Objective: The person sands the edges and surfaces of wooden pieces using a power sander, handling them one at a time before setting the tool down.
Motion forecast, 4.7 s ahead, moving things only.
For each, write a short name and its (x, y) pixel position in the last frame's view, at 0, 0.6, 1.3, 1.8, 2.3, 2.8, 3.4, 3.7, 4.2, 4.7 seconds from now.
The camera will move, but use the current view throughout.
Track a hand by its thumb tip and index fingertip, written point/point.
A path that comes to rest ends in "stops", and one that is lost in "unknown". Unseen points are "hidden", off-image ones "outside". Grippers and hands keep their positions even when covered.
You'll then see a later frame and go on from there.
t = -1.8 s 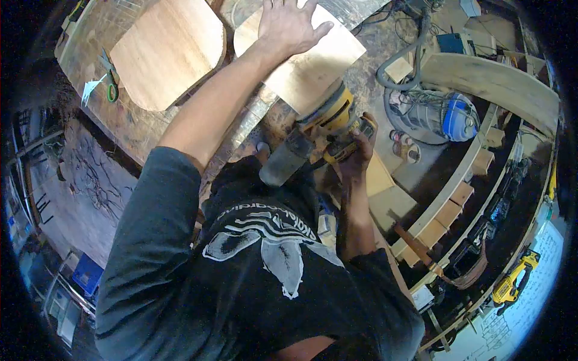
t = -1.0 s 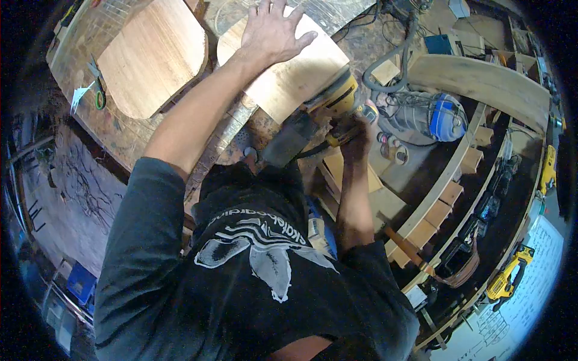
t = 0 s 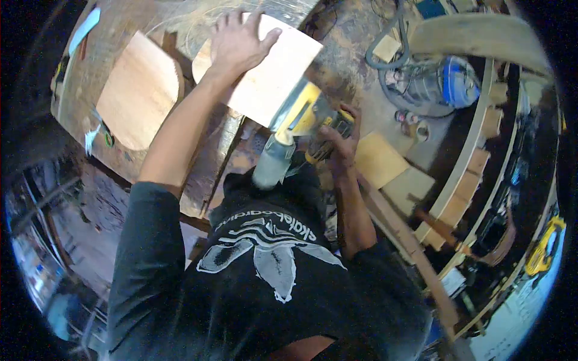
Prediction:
yellow and black orbital sander: (307, 119) (333, 83) (322, 108) (322, 109) (310, 126) (334, 81) (312, 113) (329, 85) (306, 113) (356, 160)
left hand: (278, 33)/(260, 11) (275, 33)/(260, 10) (273, 33)/(259, 10) (273, 33)/(258, 10) (273, 32)/(258, 10) (272, 33)/(256, 11) (273, 33)/(256, 10) (271, 32)/(256, 9) (271, 28)/(252, 7) (244, 39)/(233, 24)
right hand: (324, 128)/(343, 106) (341, 96)/(356, 78) (325, 122)/(345, 101) (322, 126)/(346, 105) (310, 143)/(333, 119) (341, 94)/(357, 75) (317, 132)/(336, 107) (335, 100)/(354, 79) (316, 128)/(332, 103) (363, 172)/(385, 155)

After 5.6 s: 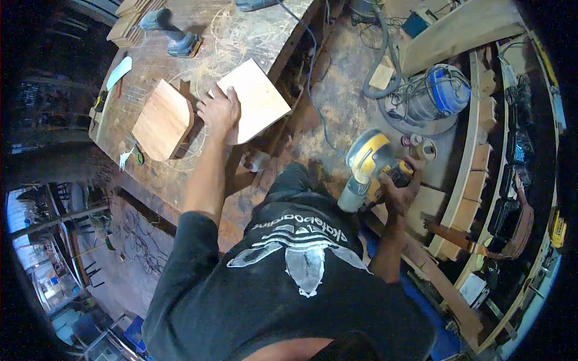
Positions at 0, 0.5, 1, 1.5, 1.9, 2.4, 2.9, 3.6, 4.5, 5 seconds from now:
yellow and black orbital sander: (376, 162) (376, 161) (332, 152) (288, 161) (285, 155) (288, 157) (287, 162) (285, 162) (285, 163) (289, 160)
pale wooden board with rounded corners: (247, 101) (247, 106) (243, 104) (242, 108) (243, 113) (240, 113) (242, 116) stops
left hand: (231, 90)/(212, 86) (224, 100)/(208, 101) (244, 82)/(229, 68) (241, 84)/(226, 67) (248, 87)/(234, 73) (249, 86)/(239, 76) stops
right hand: (382, 175)/(404, 157) (382, 174)/(405, 160) (339, 165)/(360, 147) (299, 169)/(315, 154) (292, 161)/(307, 147) (292, 165)/(312, 148) (289, 167)/(312, 150) (288, 167)/(311, 153) (288, 166)/(312, 151) (289, 163)/(315, 147)

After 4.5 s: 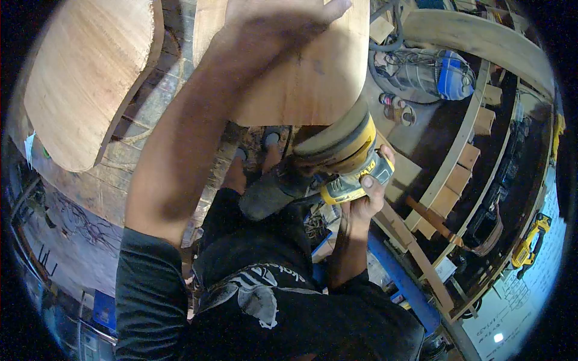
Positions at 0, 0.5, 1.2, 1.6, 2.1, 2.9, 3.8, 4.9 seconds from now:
yellow and black orbital sander: (343, 155) (350, 151) (348, 152) (352, 144) (351, 140) (359, 130) stops
right hand: (369, 177)/(382, 143) (371, 171)/(387, 139) (369, 172)/(386, 137) (365, 165)/(387, 129) (369, 161)/(384, 125) (379, 152)/(392, 116) (377, 148)/(395, 111) (379, 146)/(397, 109)

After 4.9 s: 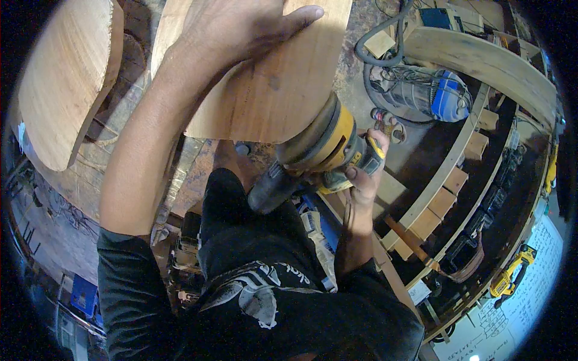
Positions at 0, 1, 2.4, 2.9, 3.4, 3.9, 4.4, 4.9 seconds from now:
yellow and black orbital sander: (327, 146) (350, 127) (325, 155) (324, 157) (324, 156) (324, 142) (316, 144) (328, 137)
pale wooden board with rounded corners: (256, 65) (254, 66) (257, 65) (260, 58) (264, 54) (260, 52) stops
right hand: (345, 169)/(373, 130) (365, 148)/(383, 104) (345, 178)/(367, 137) (332, 183)/(360, 143) (322, 180)/(358, 147) (339, 165)/(356, 126) (341, 165)/(355, 124) (356, 157)/(363, 115)

